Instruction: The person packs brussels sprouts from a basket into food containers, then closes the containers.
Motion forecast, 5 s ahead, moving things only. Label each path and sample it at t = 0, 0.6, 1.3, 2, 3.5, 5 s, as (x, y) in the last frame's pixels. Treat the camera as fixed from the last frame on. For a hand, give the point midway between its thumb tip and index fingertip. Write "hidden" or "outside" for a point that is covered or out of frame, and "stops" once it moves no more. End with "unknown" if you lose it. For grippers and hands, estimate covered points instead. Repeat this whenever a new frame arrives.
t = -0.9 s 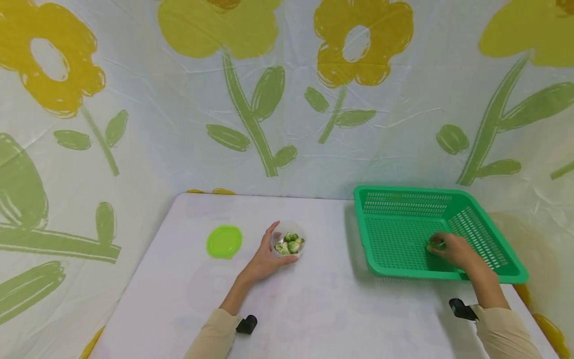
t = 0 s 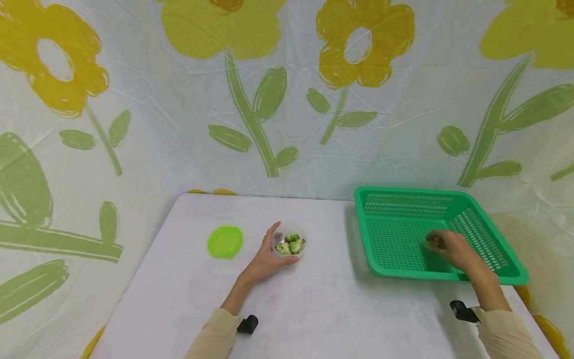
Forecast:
brussels sprout: (430, 243) (422, 237) (407, 227) (390, 223) (314, 230) (282, 244)
right hand: (430, 246) (424, 240) (409, 230) (391, 227) (315, 232) (279, 245)

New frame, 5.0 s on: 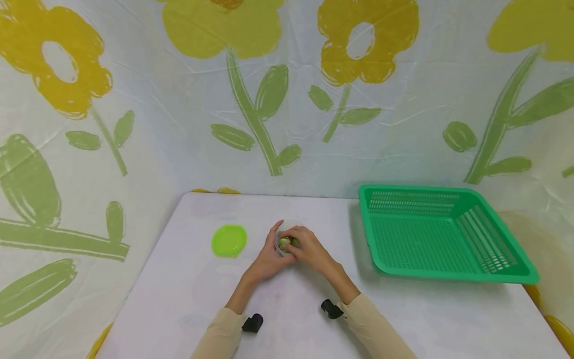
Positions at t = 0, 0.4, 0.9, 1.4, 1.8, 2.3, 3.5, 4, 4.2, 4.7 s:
left hand: (290, 239) (291, 239) (292, 239) (292, 239) (291, 237) (285, 232) (278, 228) (254, 226) (244, 227) (220, 233)
right hand: (282, 243) (284, 243) (298, 242) (303, 239) (305, 239) (297, 242) stops

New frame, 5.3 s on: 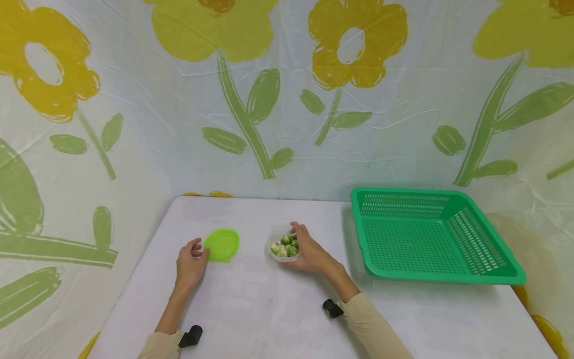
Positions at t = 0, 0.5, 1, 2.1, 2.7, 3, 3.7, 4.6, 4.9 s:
lime green container lid: (222, 245) (222, 245) (222, 245) (245, 235) (271, 233) (279, 236) (286, 241) stops
left hand: (203, 246) (204, 247) (204, 248) (229, 237) (255, 235) (264, 236) (270, 242) (272, 234) (272, 234)
right hand: (286, 244) (286, 244) (286, 244) (291, 230) (296, 228) (300, 230) stops

